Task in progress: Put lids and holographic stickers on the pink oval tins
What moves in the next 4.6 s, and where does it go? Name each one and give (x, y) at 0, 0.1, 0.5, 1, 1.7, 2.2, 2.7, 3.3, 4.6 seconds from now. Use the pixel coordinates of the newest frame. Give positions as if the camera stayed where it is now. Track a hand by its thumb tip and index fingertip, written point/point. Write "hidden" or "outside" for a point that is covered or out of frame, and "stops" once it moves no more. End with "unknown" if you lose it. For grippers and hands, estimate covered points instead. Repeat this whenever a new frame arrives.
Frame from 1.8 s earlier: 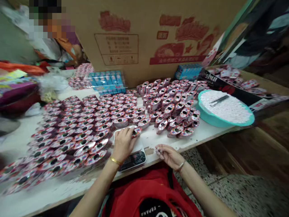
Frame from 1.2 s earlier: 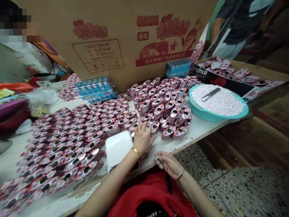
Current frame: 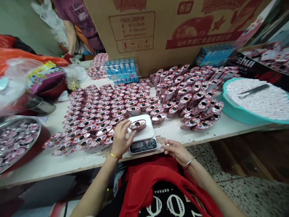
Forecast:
pink oval tin: (138, 125) (138, 126) (137, 126) (137, 126) (137, 126) (137, 126) (145, 124) (170, 101) hidden
left hand: (135, 131)/(133, 122) (135, 133)/(134, 124) (135, 132)/(134, 124) (131, 133)/(132, 126) (119, 128)/(121, 122) (123, 128)/(123, 123) (146, 129)/(146, 121) (169, 105)/(168, 95) (124, 142)/(126, 139)
right hand: (162, 145)/(162, 144) (161, 145)/(162, 146) (148, 130)/(151, 132) (143, 127)/(147, 129) (156, 129)/(158, 131) (161, 132)/(163, 134) (159, 135)/(160, 137) (171, 138)/(170, 140) (159, 145)/(160, 148)

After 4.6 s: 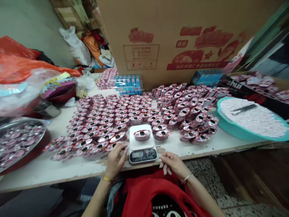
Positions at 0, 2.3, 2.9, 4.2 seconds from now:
left hand: (126, 149)/(128, 147) (129, 154)/(129, 155) (129, 156)/(129, 156) (129, 155)/(130, 151)

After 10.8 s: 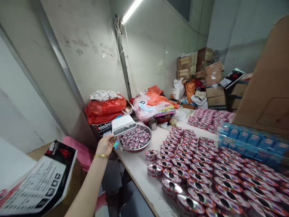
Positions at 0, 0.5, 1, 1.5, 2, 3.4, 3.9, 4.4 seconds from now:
white digital scale: (123, 125) (125, 112) stops
handful of small round lids: hidden hidden (138, 139) (140, 131) (142, 131) (185, 129) stops
small round pink lid: hidden hidden hidden hidden hidden (175, 121) (176, 127) (179, 120)
left hand: (114, 135)/(113, 133) (123, 114)/(122, 114) (119, 140)/(118, 145) unknown

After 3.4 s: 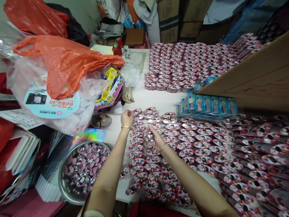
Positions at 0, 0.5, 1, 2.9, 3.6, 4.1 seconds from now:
right hand: (151, 125)/(146, 131) (149, 120)/(144, 129) (144, 122)/(141, 131) (143, 125)/(143, 129) (143, 128)/(143, 132) (142, 128)/(141, 130)

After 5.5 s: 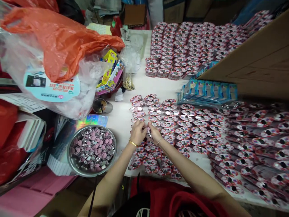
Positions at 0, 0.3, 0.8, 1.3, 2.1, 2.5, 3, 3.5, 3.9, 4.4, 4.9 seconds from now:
handful of small round lids: (149, 133) (148, 131) (147, 132) (146, 136) (148, 138) (149, 141) (147, 144) (147, 143) (144, 149) (150, 154) (148, 161)
left hand: (146, 128)/(146, 128) (136, 120)/(136, 119) (137, 119)/(131, 118) (145, 134)/(144, 133) (138, 125)/(132, 122) (146, 136)/(147, 135) (137, 131)/(135, 132) (143, 138)/(142, 137) (140, 143)/(139, 143) (137, 136)/(130, 132) (146, 155)/(146, 156)
right hand: (149, 120)/(146, 129) (148, 122)/(143, 124) (146, 124)/(144, 119) (143, 128)/(143, 125) (147, 131)/(145, 128) (149, 130)/(146, 128) (145, 135)/(143, 139) (145, 137)/(146, 135) (142, 141)/(143, 142) (148, 142)/(146, 148) (143, 150)/(146, 152)

